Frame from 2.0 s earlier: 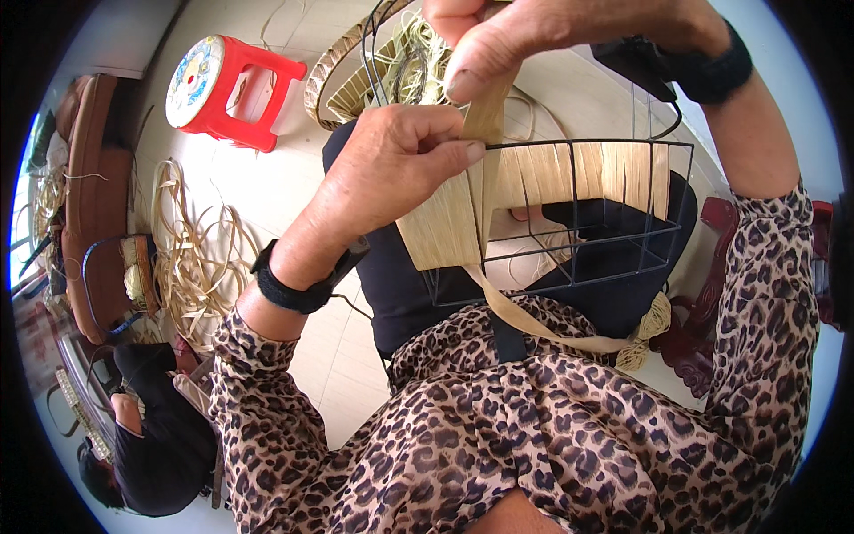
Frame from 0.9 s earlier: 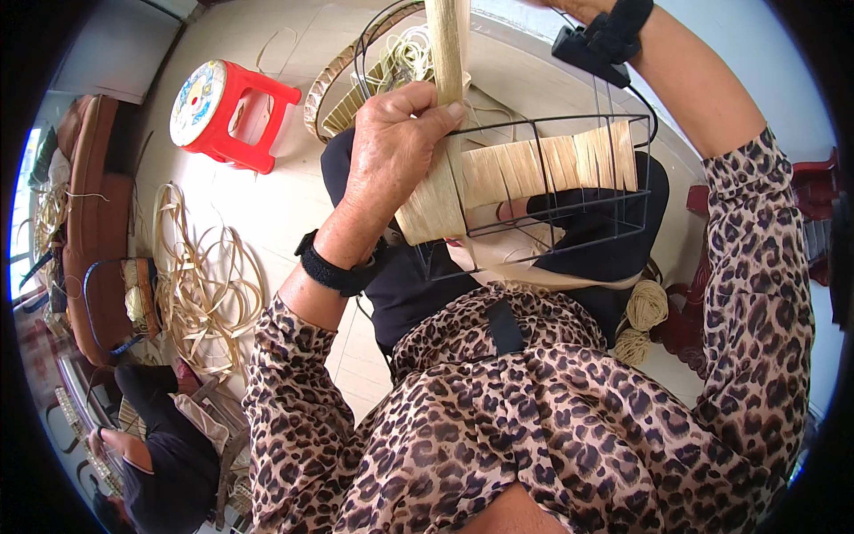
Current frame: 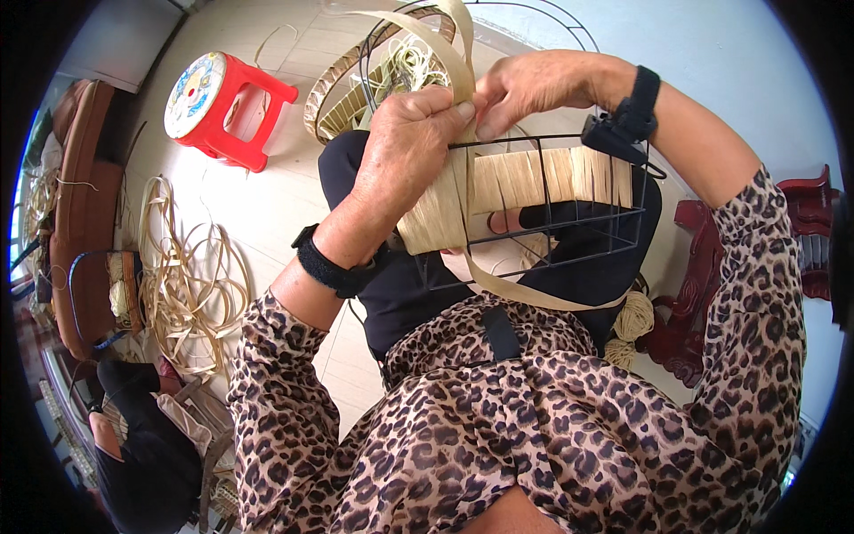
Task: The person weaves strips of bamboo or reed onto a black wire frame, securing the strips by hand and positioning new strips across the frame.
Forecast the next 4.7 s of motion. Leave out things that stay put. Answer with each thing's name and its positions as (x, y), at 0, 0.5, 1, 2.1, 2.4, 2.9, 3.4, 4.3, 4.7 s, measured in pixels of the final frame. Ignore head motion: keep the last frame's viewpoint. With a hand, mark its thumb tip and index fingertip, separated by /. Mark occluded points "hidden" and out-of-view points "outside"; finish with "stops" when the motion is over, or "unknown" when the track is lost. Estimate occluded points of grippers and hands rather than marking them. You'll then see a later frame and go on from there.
long flat tan reed strip: (460, 73) (462, 77) (478, 71) (458, 62) (442, 62) (474, 88) (477, 85) (478, 99) (454, 197)
left hand: (475, 98)/(484, 101) (478, 101)/(485, 98) (483, 99)/(495, 100) (482, 95)/(495, 102) (480, 98)/(489, 109) (450, 128)/(454, 114) (452, 137)/(453, 124) (450, 137)/(452, 127) (440, 134)/(446, 127)
right hand: (489, 125)/(482, 110) (476, 37)/(476, 44) outside unknown

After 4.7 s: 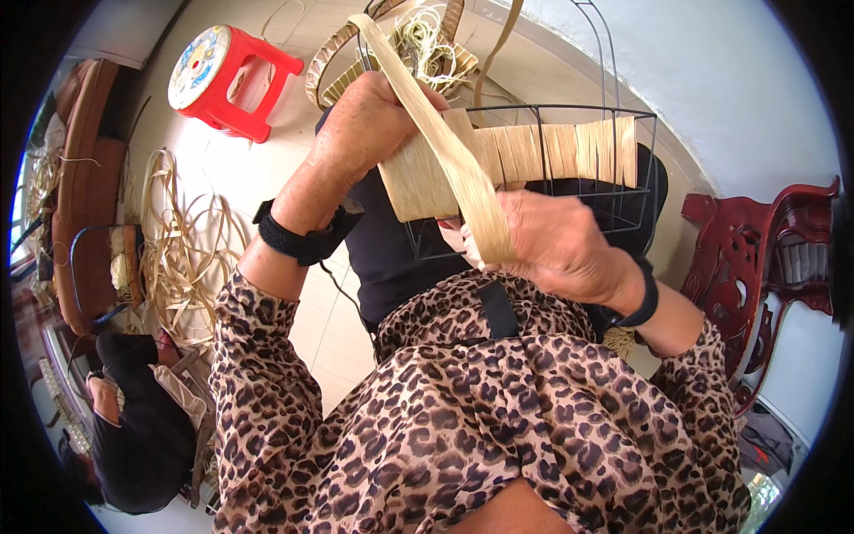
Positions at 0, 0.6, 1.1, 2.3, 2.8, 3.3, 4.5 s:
black wire basket frame, partly woven: (518, 167) (515, 176) (514, 175) (514, 172) (508, 174) (515, 179) (519, 185)
long flat tan reed strip: (456, 167) (393, 195) (369, 202) (360, 271) (388, 256) (390, 275) (464, 93)
left hand: (445, 103)/(451, 97) (444, 170)/(479, 137) (448, 193)/(468, 156) (455, 198)/(503, 124) (467, 181)/(508, 126) (478, 185)/(509, 131) (488, 211)/(513, 134)
right hand: (494, 256)/(494, 237) (465, 279)/(463, 271) (447, 287)/(446, 276) (490, 302)/(488, 294) (550, 195)/(547, 159) (488, 140)/(479, 133) (453, 65)/(449, 80)

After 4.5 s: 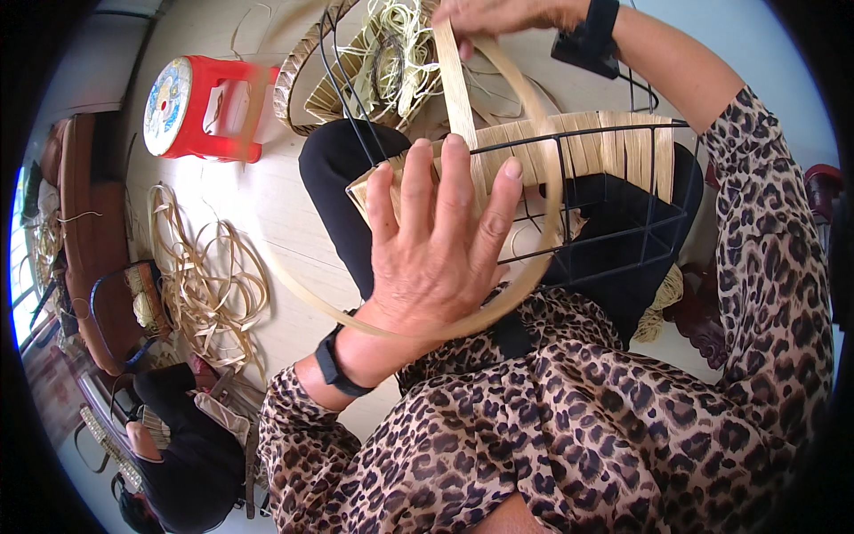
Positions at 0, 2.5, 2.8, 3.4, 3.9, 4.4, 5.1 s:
black wire basket frame, partly woven: (527, 200) (521, 164) (520, 159) (531, 171) stops
long flat tan reed strip: (456, 91) (508, 9) (461, 18) (467, 37) (488, 29) (491, 30) (495, 57)
left hand: (497, 225)/(514, 147) (481, 73)/(476, 88) (461, 74)/(461, 81) (483, 84)/(481, 83) (465, 82)/(476, 76) (474, 107)/(484, 95) (475, 104)/(478, 96)

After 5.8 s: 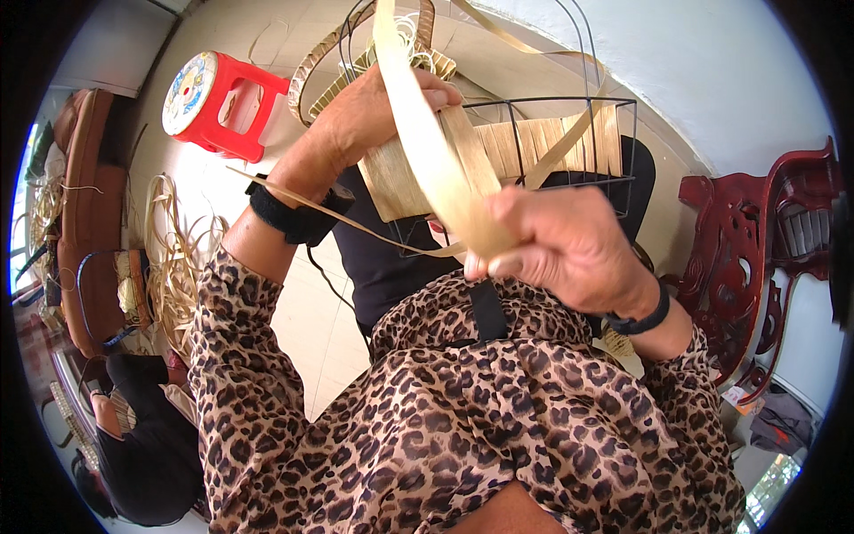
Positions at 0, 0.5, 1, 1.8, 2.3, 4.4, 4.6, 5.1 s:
black wire basket frame, partly woven: (504, 158) (489, 145) (467, 136) (485, 148) (489, 156) (507, 187) stops
long flat tan reed strip: (447, 180) (611, 215) (490, 222) (460, 167) (457, 187) (586, 247) (591, 248) (582, 242)
left hand: (460, 84)/(468, 85) (454, 83)/(452, 89) (432, 75)/(425, 82) (444, 84)/(441, 85) (445, 116)/(446, 69) (494, 201)/(515, 142) stops
right hand: (500, 264)/(495, 258) (769, 414)/(745, 420) (740, 292)/(722, 316) (481, 205)/(487, 200) (473, 226)/(479, 222) (508, 191)/(496, 191) (492, 193)/(487, 193) (467, 171)/(477, 179)

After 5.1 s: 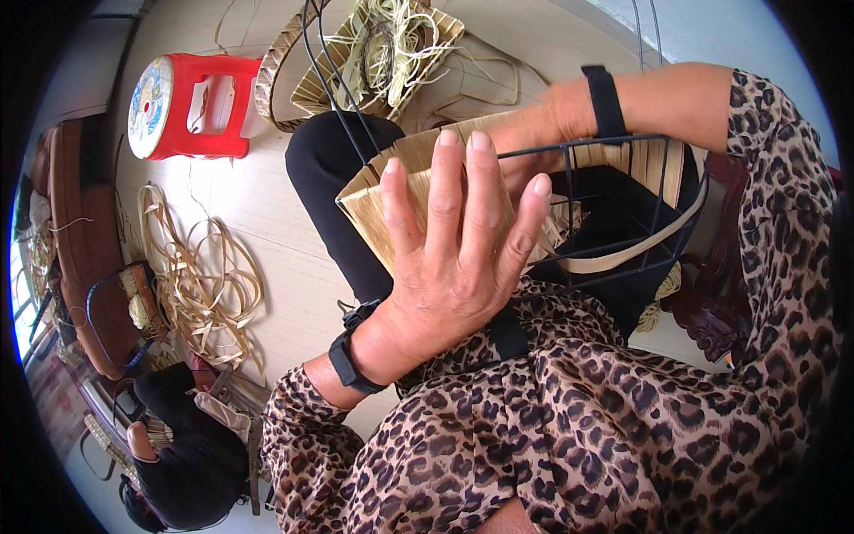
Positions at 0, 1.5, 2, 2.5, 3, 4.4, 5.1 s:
black wire basket frame, partly woven: (534, 207) (519, 171) (507, 166) (523, 167) (532, 169) (531, 185) (516, 175)
long flat tan reed strip: (607, 262) (494, 18) (461, 8) (490, 36) (509, 93) (507, 126) (500, 138)
left hand: (517, 215)/(548, 159) (469, 76)/(459, 104) (464, 67)/(465, 83) (498, 68)/(495, 77) (491, 88)/(484, 89) (495, 103)/(500, 92) (513, 197)/(510, 194)

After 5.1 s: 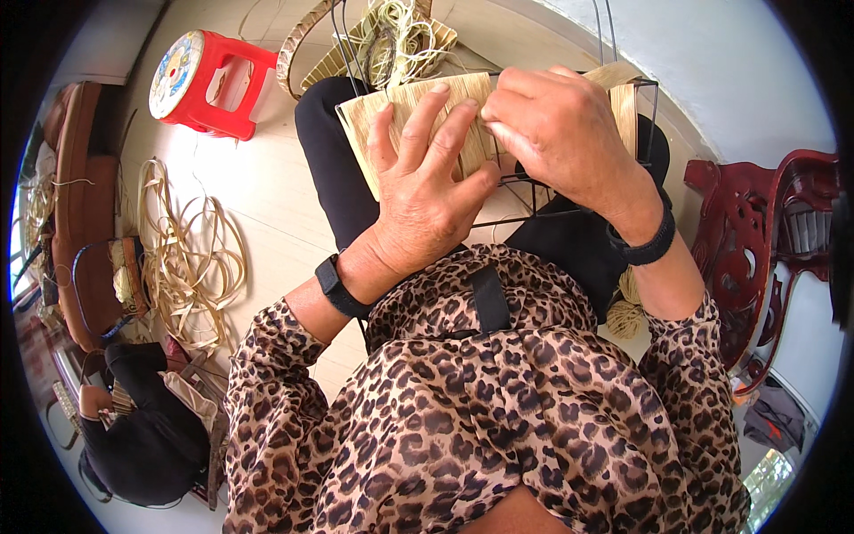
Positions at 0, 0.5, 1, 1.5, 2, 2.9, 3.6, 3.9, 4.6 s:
black wire basket frame, partly woven: (499, 150) (500, 153) (508, 146) (513, 147) (505, 147) (474, 131) (481, 132) (493, 140) (511, 149)
long flat tan reed strip: (486, 113) (484, 112) (497, 124) (500, 152) (490, 173) (569, 203) (573, 202) (534, 247) (540, 259)
left hand: (497, 170)/(494, 166) (487, 184)/(489, 173) (471, 67)/(467, 62) (493, 73)/(478, 77) (478, 90)/(467, 69) (472, 157)/(477, 72) (473, 157)/(486, 79) (477, 140)/(481, 88) (491, 162)/(502, 107)
right hand: (508, 111)/(514, 107) (508, 120)/(515, 114) (504, 179)/(541, 160) (499, 200)/(528, 202) (509, 218)/(515, 213) (656, 210)/(653, 187) (630, 243)/(631, 216) (609, 46)/(617, 45) (527, 167)/(498, 159)

